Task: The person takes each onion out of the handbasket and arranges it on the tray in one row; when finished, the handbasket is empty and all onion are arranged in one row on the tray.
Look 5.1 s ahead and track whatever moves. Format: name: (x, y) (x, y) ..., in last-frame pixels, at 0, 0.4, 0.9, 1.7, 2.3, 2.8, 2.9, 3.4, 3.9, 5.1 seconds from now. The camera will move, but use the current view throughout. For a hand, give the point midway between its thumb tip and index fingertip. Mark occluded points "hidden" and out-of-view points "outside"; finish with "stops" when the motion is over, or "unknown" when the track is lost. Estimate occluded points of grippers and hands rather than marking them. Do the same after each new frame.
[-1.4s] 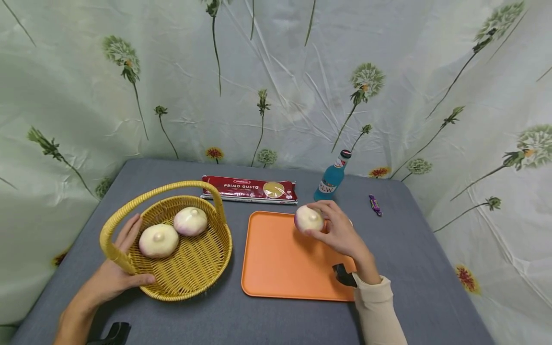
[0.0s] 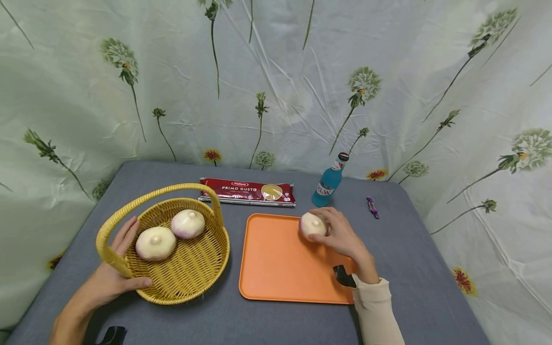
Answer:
right hand: (306, 226) (306, 227) (307, 227) (309, 228) (310, 227) (310, 226) (309, 226) (303, 226) (288, 230) (236, 240)

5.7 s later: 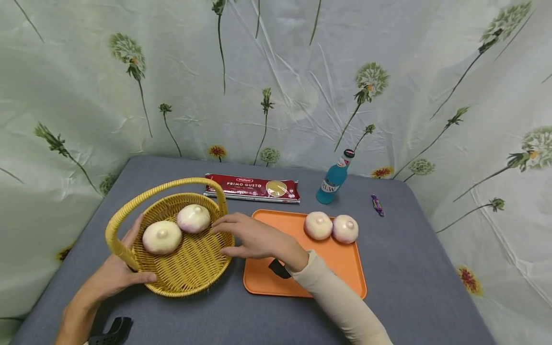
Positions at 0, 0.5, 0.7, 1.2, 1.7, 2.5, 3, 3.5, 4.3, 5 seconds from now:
peeled white-purple onion: (193, 219) (193, 219) (193, 219) (192, 219) (191, 222) (193, 226) (191, 226) (190, 230) (191, 241) (199, 239)
right hand: (212, 244) (189, 241) (182, 236) (174, 227) (175, 228) (175, 231) (175, 231) (176, 236) (177, 247) (187, 245)

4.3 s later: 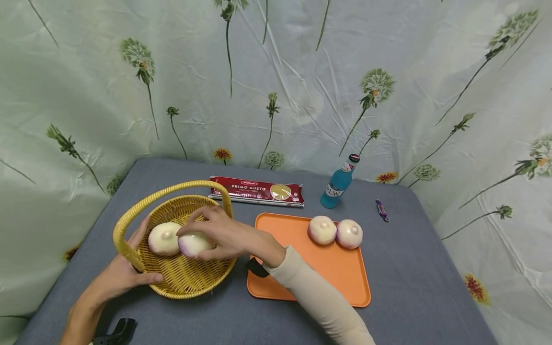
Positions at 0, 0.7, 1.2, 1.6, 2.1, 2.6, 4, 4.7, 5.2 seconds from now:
peeled white-purple onion: (196, 242) (205, 241) (218, 240) (230, 236) (240, 232) (257, 229) (288, 220) (294, 220) (296, 222)
right hand: (183, 248) (193, 247) (205, 247) (218, 242) (230, 237) (246, 234) (278, 222) (284, 222) (286, 222)

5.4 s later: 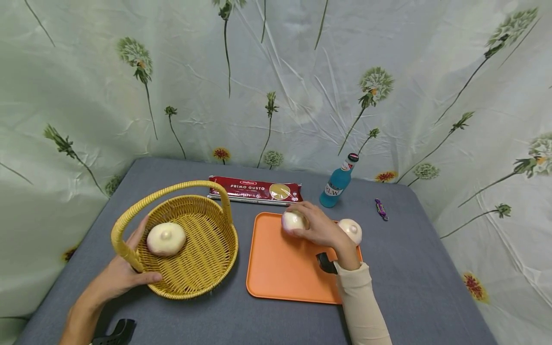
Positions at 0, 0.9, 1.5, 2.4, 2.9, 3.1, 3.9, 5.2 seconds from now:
right hand: (286, 222) (283, 227) (283, 226) (283, 225) (282, 221) (275, 222) (245, 231) (193, 244)

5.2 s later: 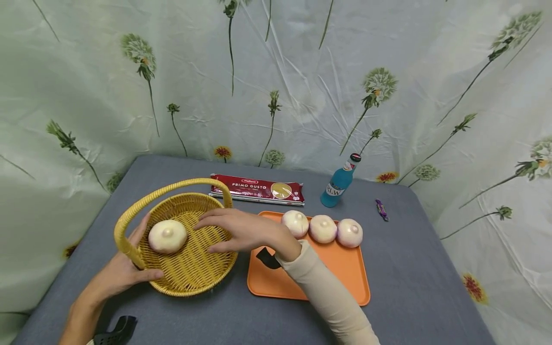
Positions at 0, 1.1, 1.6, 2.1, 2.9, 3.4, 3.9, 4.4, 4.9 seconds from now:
peeled white-purple onion: (167, 237) (167, 237) (167, 236) (166, 238) (167, 244) (168, 247) (169, 250) (172, 253) (173, 255)
right hand: (196, 242) (166, 240) (158, 244) (156, 242) (159, 250) (160, 252) (160, 255) stops

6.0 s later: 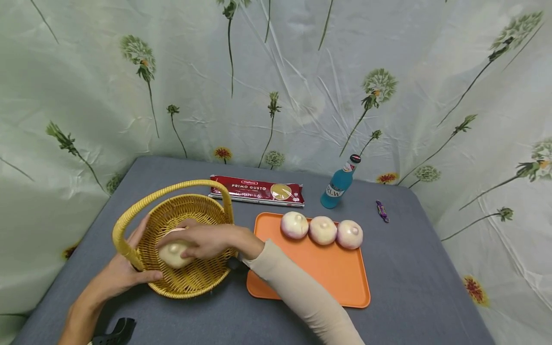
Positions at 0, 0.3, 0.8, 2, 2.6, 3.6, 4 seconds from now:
peeled white-purple onion: (177, 248) (182, 250) (193, 249) (247, 230) (260, 216) (266, 215) (267, 216)
right hand: (164, 253) (168, 255) (181, 256) (239, 235) (250, 220) (257, 217) (258, 217)

